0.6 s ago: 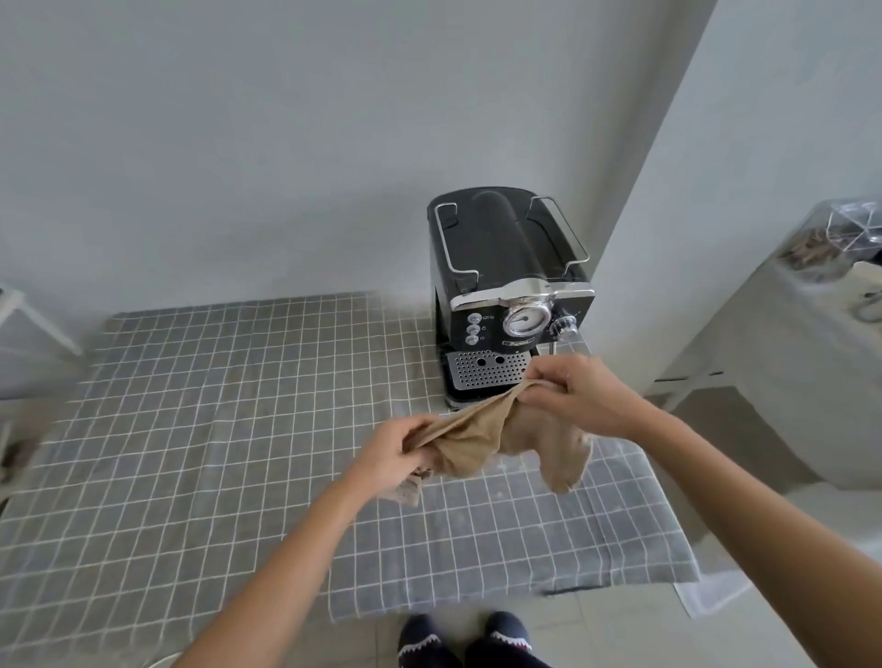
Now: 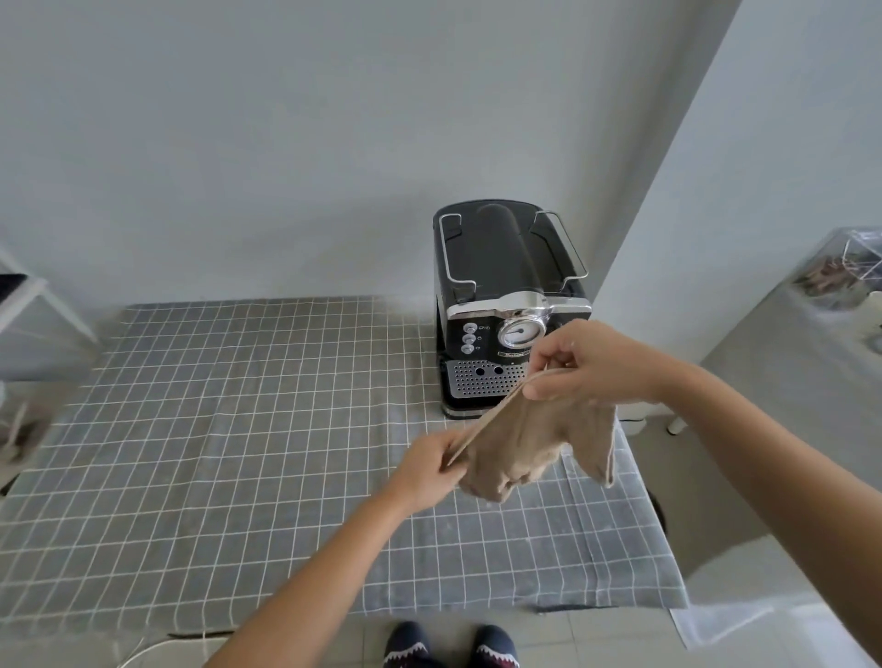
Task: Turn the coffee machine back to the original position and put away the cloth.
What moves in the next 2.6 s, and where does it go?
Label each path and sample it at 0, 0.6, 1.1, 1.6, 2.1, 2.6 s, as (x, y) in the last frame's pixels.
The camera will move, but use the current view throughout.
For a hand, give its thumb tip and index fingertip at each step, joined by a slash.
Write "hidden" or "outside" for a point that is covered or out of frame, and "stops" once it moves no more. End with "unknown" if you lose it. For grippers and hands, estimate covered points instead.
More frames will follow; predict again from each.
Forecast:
beige cloth: (531, 434) (466, 423) (475, 499) (473, 498) (418, 499) (470, 497)
left hand: (467, 460)/(468, 469) (398, 445)/(402, 432) (461, 451)/(473, 438) (509, 438)/(511, 434) (392, 444)/(412, 429) (484, 452)/(479, 450)
right hand: (521, 389)/(538, 393) (562, 418)/(551, 414) (557, 510)/(566, 514) (558, 516)/(558, 512) (451, 523)/(455, 509) (514, 522)/(513, 525)

